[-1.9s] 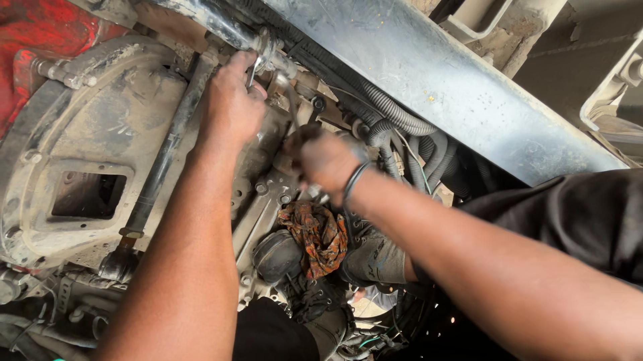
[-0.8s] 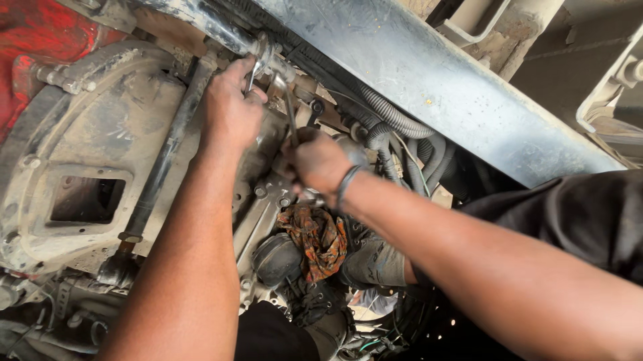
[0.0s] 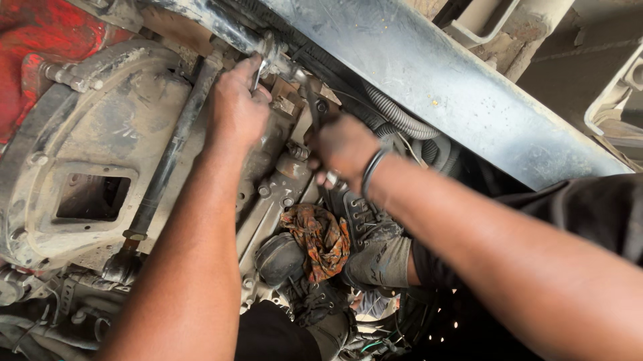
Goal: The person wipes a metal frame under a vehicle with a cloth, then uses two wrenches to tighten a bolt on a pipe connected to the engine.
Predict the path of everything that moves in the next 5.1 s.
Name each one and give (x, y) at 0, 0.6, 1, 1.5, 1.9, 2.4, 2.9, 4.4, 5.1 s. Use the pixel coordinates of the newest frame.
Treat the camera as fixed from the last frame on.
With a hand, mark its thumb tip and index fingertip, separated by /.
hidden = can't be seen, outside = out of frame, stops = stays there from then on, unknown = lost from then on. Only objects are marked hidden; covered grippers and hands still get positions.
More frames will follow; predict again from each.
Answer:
long offset ring wrench: (315, 125) (310, 124) (303, 135) (310, 122) (301, 131) (283, 136) (317, 104) (262, 140) (279, 141)
right hand: (310, 135)/(301, 143) (297, 140)/(291, 141) (300, 150)/(297, 151) (293, 142)/(298, 143) (298, 146)/(297, 150) (270, 151)/(272, 150) (297, 115)/(301, 125) (249, 155)/(259, 133) (257, 152)/(260, 148)

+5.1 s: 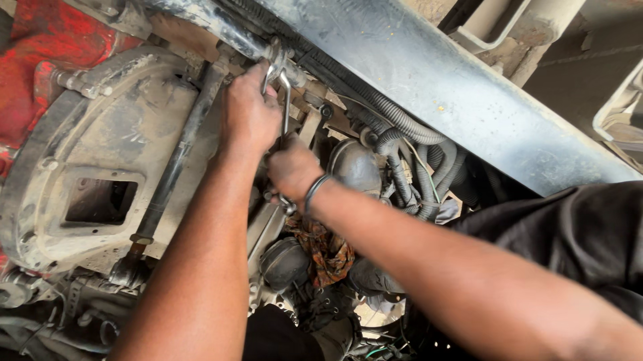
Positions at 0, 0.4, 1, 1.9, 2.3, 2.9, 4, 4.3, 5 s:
long offset ring wrench: (284, 140) (316, 121) (280, 139) (274, 139) (272, 140) (273, 138) (290, 139) (290, 143) (271, 137)
left hand: (266, 93)/(266, 60) (271, 87)/(269, 60) (269, 94)/(267, 67) (271, 95)/(272, 65) (272, 93)/(272, 66) (267, 85)/(268, 59) (264, 87)/(266, 75) (265, 88)/(266, 75) (261, 89)/(271, 68)
right hand: (263, 152)/(266, 147) (297, 131)/(304, 135) (266, 160)/(275, 147) (237, 152)/(258, 133) (252, 154)/(260, 131) (266, 151)/(254, 158) (279, 143)/(275, 156) (275, 155)/(276, 164) (258, 163)/(266, 161)

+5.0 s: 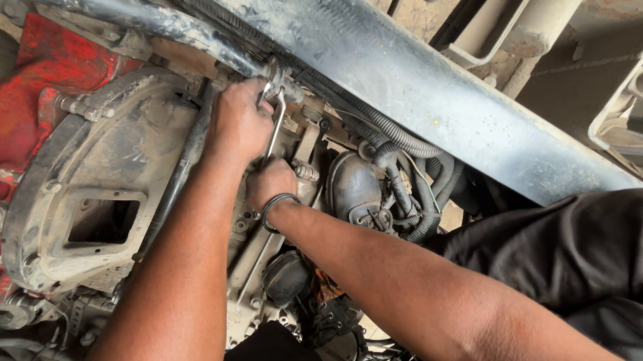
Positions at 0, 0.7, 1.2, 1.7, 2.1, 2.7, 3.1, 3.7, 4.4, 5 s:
long offset ring wrench: (269, 152) (269, 150) (270, 154) (272, 157) (271, 156) (273, 157) (271, 166) (263, 159) (269, 158) (268, 156)
small silver wrench: (260, 100) (263, 90) (262, 92) (260, 90) (260, 88) (227, 114) (233, 106) (234, 94) (235, 99) (246, 104)
left hand: (258, 107)/(269, 87) (265, 117)/(254, 76) (260, 113)/(253, 71) (260, 113)/(248, 75) (257, 115)/(252, 77) (229, 119)/(225, 91) (235, 116)/(233, 90) (241, 108)/(235, 89) (234, 116)/(237, 78) (244, 125)/(244, 86)
right hand: (256, 178)/(264, 176) (258, 162)/(252, 174) (262, 171)/(253, 180) (262, 176)/(257, 182) (255, 173)/(259, 183) (264, 166)/(255, 166) (265, 169)/(254, 172) (251, 168)/(243, 180) (259, 160)/(256, 170) (257, 164)/(254, 177)

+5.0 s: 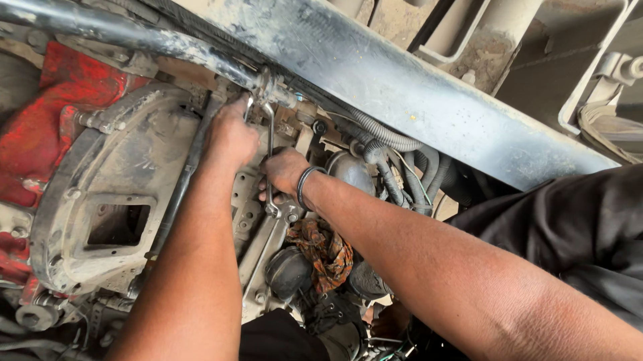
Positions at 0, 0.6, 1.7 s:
long offset ring wrench: (270, 158) (255, 162) (263, 164)
left hand: (246, 131)/(243, 96) (241, 112)/(244, 92) (248, 115)/(247, 112)
right hand: (261, 166)/(258, 179) (240, 167)/(239, 176) (258, 163)/(264, 157)

